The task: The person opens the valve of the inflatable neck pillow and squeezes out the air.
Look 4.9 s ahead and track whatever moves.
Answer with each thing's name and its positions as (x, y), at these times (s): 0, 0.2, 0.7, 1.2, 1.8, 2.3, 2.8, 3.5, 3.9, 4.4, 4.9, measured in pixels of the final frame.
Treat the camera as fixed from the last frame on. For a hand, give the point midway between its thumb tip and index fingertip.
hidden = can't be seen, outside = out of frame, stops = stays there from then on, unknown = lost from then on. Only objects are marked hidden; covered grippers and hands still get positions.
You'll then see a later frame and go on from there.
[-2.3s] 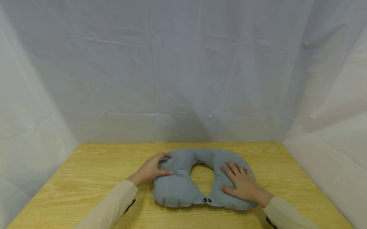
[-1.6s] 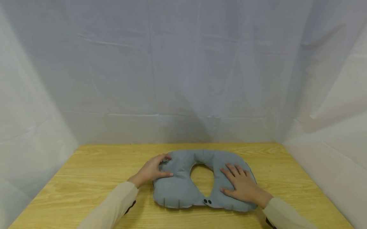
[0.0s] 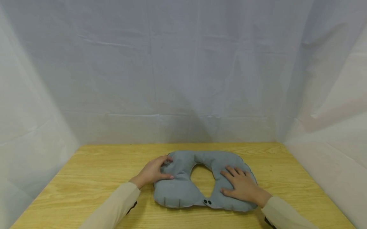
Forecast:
right hand: (214, 177) (214, 177) (214, 177) (214, 178) (213, 178) (214, 178) (214, 178) (212, 184) (213, 188) stops

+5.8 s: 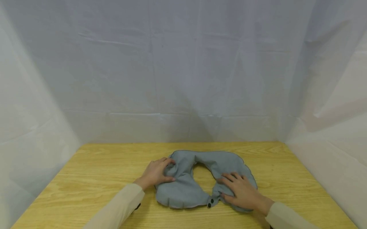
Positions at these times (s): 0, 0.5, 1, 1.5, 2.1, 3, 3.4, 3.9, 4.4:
right hand: (212, 184) (217, 180) (220, 182) (220, 182) (217, 179) (207, 184) (205, 183) (203, 180) (196, 180)

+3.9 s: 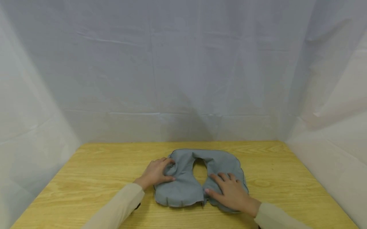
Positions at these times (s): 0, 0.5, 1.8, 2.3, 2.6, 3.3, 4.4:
right hand: (203, 179) (196, 179) (193, 186) (195, 187) (197, 185) (201, 175) (200, 179)

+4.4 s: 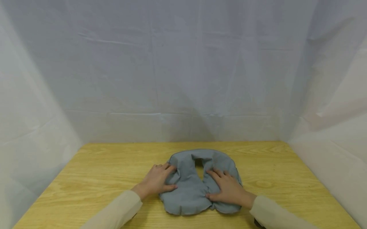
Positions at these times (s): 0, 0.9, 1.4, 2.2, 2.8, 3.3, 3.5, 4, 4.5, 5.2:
right hand: (200, 179) (202, 190) (200, 185) (199, 174) (198, 175) (197, 176) (197, 177) stops

